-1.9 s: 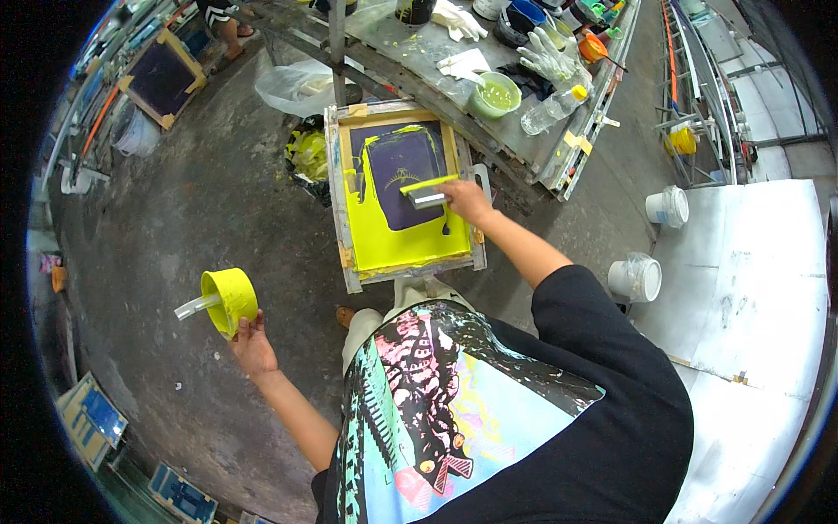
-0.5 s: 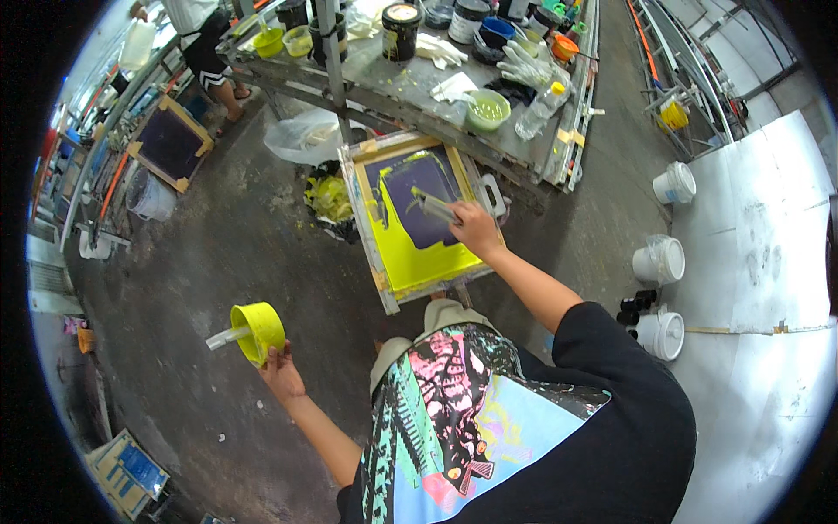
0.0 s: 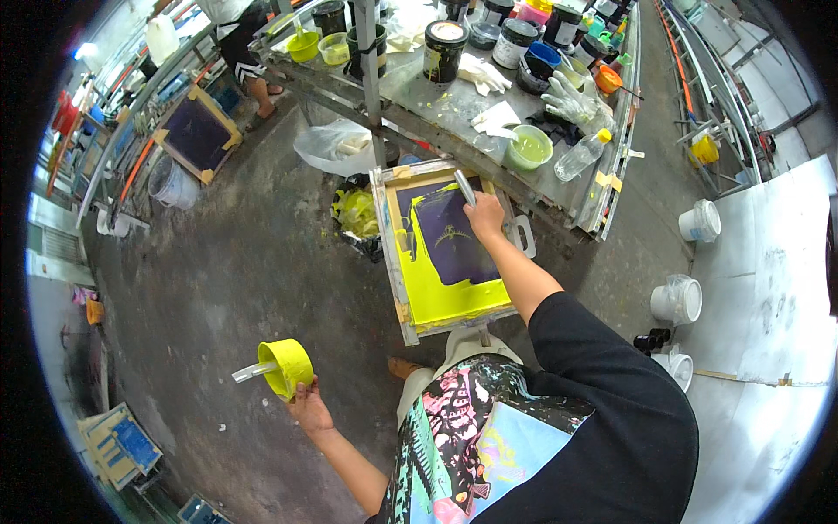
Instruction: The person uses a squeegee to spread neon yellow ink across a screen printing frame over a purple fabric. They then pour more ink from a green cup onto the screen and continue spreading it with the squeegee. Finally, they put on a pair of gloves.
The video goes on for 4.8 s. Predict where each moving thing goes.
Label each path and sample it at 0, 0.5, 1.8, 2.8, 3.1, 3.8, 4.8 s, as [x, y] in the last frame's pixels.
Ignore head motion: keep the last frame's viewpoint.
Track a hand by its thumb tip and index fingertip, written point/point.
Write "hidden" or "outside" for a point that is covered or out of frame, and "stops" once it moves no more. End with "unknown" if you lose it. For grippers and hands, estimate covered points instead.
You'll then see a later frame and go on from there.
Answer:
neon yellow-green ink cup with stirrer: [285, 367] [292, 364] [313, 336] [316, 364] [317, 329] [322, 333] [328, 326]
metal-handled squeegee: [465, 190] [414, 229] [488, 323] [423, 245] [432, 276] [481, 308] [510, 271]
left hand: [298, 384]/[284, 373] [304, 381]/[289, 369] [325, 362]/[299, 338] [333, 382]/[305, 365] [330, 356]/[304, 334] [328, 359]/[311, 334] [334, 351]/[315, 326]
right hand: [467, 207]/[474, 200] [437, 239]/[422, 227] [507, 330]/[495, 317] [439, 248]/[429, 241] [450, 282]/[437, 276] [497, 319]/[487, 309] [522, 279]/[532, 267]

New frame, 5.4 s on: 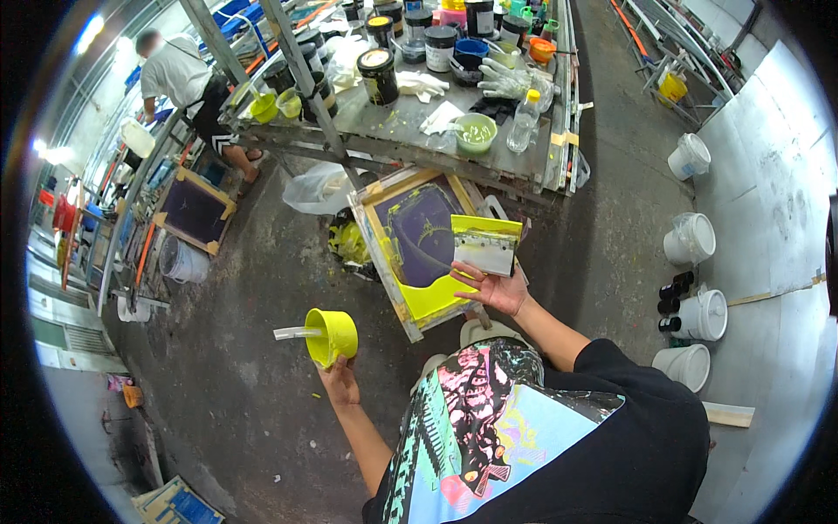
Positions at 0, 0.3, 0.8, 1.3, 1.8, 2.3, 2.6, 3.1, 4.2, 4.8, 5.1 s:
neon yellow-green ink cup with stirrer: [331, 337] [335, 333] [336, 338] [341, 341] [338, 338] [345, 393] [346, 425] [377, 395] [425, 340] [435, 317] [445, 270]
metal-handled squeegee: [484, 246] [477, 224] [475, 243] [472, 290] [488, 303] [487, 227] [438, 254] [413, 264] [443, 261] [452, 261] [441, 226]
left hand: [344, 356]/[323, 338] [347, 352]/[326, 336] [347, 357]/[324, 340] [352, 360]/[327, 344] [355, 357]/[328, 345] [367, 401]/[341, 400] [370, 429]/[347, 429] [401, 399]/[371, 401] [450, 345]/[415, 345] [457, 328]/[416, 324] [462, 283]/[427, 265]
right hand: [510, 247]/[467, 252] [523, 232]/[470, 238] [481, 260]/[487, 261] [490, 297]/[476, 287] [505, 304]/[494, 293] [491, 239]/[509, 243] [453, 247]/[441, 241] [425, 256]/[413, 258] [440, 261]/[434, 251] [448, 245]/[442, 245] [460, 219]/[449, 201]

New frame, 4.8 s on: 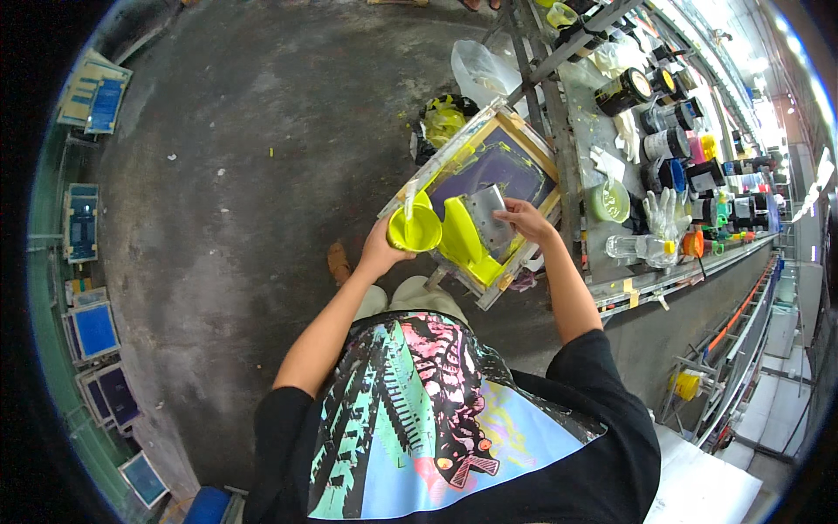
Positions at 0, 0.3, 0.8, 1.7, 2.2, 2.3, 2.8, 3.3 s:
neon yellow-green ink cup with stirrer: [415, 228] [469, 219] [511, 173] [489, 151] [476, 146] [465, 151] [475, 175] [470, 167]
metal-handled squeegee: [479, 223] [527, 195] [571, 202] [552, 201] [551, 197] [550, 195] stops
left hand: [413, 256]/[399, 212] [463, 242]/[466, 199] [513, 206]/[509, 156] [497, 181]/[478, 128] [483, 183]/[452, 124] [470, 187]/[446, 134] [475, 207]/[462, 155] [472, 196]/[457, 142]
right hand: [494, 212]/[490, 207] [544, 212]/[556, 194] [569, 239]/[602, 232] [562, 236]/[567, 209] [555, 230]/[564, 212] [554, 226]/[565, 216] [557, 217]/[569, 203] [556, 216]/[569, 203]

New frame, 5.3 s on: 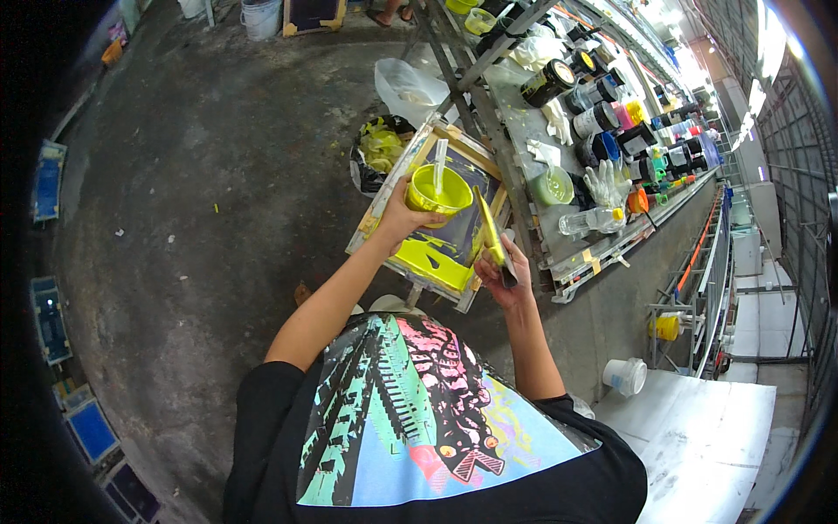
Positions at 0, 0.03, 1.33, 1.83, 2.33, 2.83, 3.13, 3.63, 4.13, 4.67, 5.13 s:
neon yellow-green ink cup with stirrer: [439, 193] [440, 193] [323, 214] [352, 200] [314, 227] [348, 224] [353, 240] [348, 270] [412, 240] [478, 196] [470, 183]
metal-handled squeegee: [495, 240] [489, 240] [425, 198] [434, 233] [398, 220] [440, 239] [432, 225] [417, 245] [466, 213] [541, 202] [523, 211]
left hand: [445, 218]/[423, 174] [446, 219]/[424, 175] [340, 244]/[308, 210] [364, 233]/[338, 195] [333, 255]/[302, 222] [358, 255]/[334, 219] [363, 267]/[343, 236] [362, 292]/[336, 265] [407, 263]/[396, 224] [481, 224]/[468, 182] [481, 205]/[459, 161]
right hand: [507, 238]/[488, 239] [505, 237]/[486, 237] [434, 207]/[425, 196] [448, 237]/[439, 227] [405, 225]/[394, 224] [449, 244]/[440, 235] [434, 226]/[436, 216] [422, 238]/[419, 232] [484, 210]/[479, 198] [545, 234]/[566, 223] [521, 231]/[535, 215]

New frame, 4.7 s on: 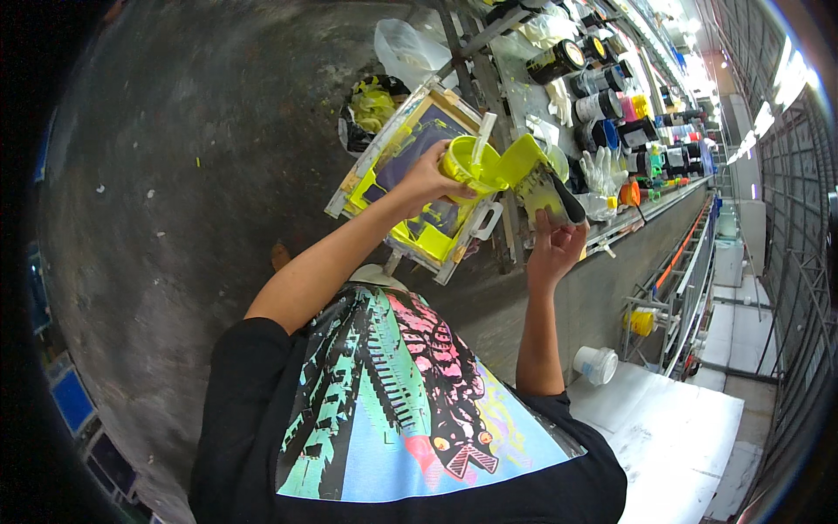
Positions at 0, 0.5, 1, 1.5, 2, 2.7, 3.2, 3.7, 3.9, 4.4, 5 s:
neon yellow-green ink cup with stirrer: [473, 165] [467, 150] [449, 141] [437, 140] [437, 159] [438, 148] [449, 143] [481, 110] [479, 105] [433, 156] [447, 148]
metal-handled squeegee: [540, 179] [520, 186] [513, 183] [508, 178] [534, 173] [528, 173] [522, 172] [511, 184] [509, 184] [505, 205] [494, 220]
left hand: [473, 194]/[464, 149] [475, 175]/[457, 126] [463, 167]/[440, 119] [450, 171]/[418, 118] [439, 192]/[419, 141] [444, 181]/[422, 126] [450, 173]/[433, 119] [480, 142]/[466, 80] [484, 142]/[458, 81] [437, 182]/[414, 142] [447, 180]/[430, 135]
right hand: [539, 214]/[564, 205] [515, 207]/[533, 192] [518, 207]/[525, 188] [527, 208]/[526, 187] [545, 196]/[557, 182] [538, 196]/[552, 180] [530, 198]/[542, 185] [517, 209]/[526, 197] [521, 202]/[525, 195] [508, 220]/[491, 215] [510, 221]/[495, 222]

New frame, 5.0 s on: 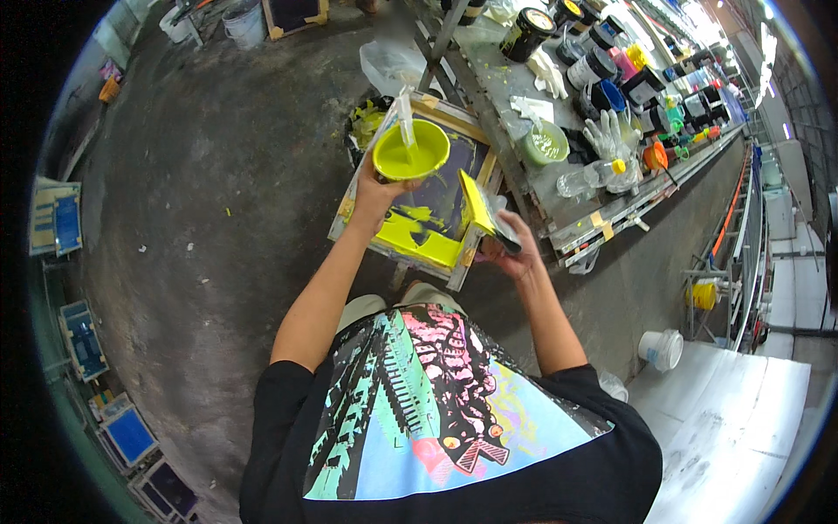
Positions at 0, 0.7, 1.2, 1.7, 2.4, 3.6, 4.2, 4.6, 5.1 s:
neon yellow-green ink cup with stirrer: [411, 152] [308, 189] [280, 190] [277, 199] [272, 197] [290, 216] [292, 221] [299, 214] [342, 235]
metal-handled squeegee: [487, 214] [479, 190] [472, 226] [420, 198] [391, 261] [397, 173] [376, 215] [419, 222] [418, 217]
left hand: [417, 184]/[393, 144] [314, 218]/[297, 186] [286, 220]/[274, 191] [280, 225]/[271, 198] [277, 223]/[268, 198] [300, 243]/[283, 219] [303, 247]/[284, 221] [310, 241]/[292, 213] [349, 259]/[334, 231]
right hand: [504, 211]/[488, 215] [473, 198]/[486, 194] [459, 234]/[475, 236] [410, 214]/[424, 212] [399, 279]/[391, 255] [408, 183]/[400, 174] [386, 215]/[378, 214] [426, 222]/[417, 222] [419, 218]/[420, 202]

